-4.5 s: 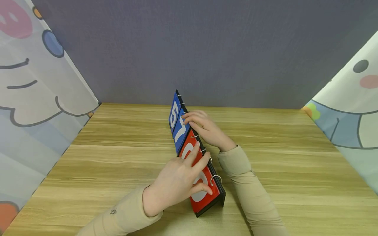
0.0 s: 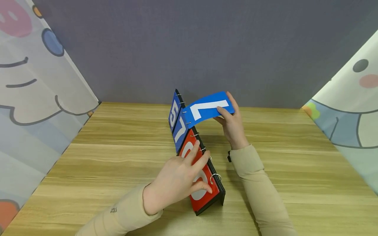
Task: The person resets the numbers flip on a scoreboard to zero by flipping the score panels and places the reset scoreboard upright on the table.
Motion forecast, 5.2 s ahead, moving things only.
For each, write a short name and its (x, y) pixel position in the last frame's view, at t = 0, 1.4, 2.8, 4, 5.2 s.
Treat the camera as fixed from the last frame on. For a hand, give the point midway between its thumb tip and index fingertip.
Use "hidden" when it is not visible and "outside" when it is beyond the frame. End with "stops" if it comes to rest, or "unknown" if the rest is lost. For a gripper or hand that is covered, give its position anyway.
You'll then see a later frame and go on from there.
blue 7/8 number card: (209, 108) (172, 95) (181, 133) stops
right hand: (224, 99) (180, 112) (196, 110) (192, 123) (202, 121)

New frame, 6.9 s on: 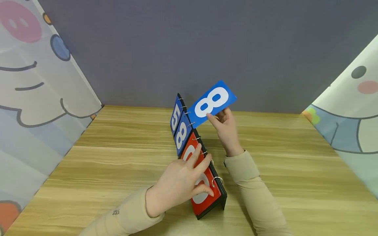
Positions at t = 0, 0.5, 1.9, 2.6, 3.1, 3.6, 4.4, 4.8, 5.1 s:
blue 8/9 number card: (211, 103) (183, 99) (183, 136) stops
blue 9/0 number card: hidden hidden hidden hidden hidden hidden (203, 124) (209, 119) (210, 117)
right hand: (209, 107) (186, 122) (193, 119) (199, 128) (198, 128) (195, 130) (214, 120) (227, 113) (233, 109)

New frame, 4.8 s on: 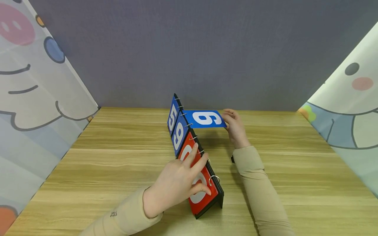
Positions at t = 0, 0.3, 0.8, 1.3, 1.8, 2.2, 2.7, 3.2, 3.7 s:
blue 9/0 number card: (206, 119) (206, 116) (208, 110) (198, 100) (172, 101) (158, 121) (166, 135) (178, 138) (180, 135)
right hand: (224, 112) (229, 108) (224, 100) (204, 97) (181, 120) (174, 131) (175, 138) (176, 137) (181, 108)

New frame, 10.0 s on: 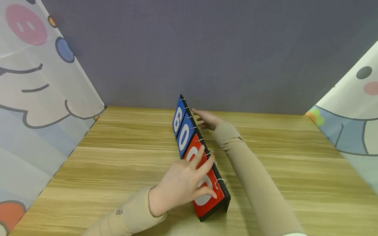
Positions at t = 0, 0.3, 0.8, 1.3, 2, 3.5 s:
blue 6/7 number card: hidden hidden hidden hidden (198, 114) (202, 101)

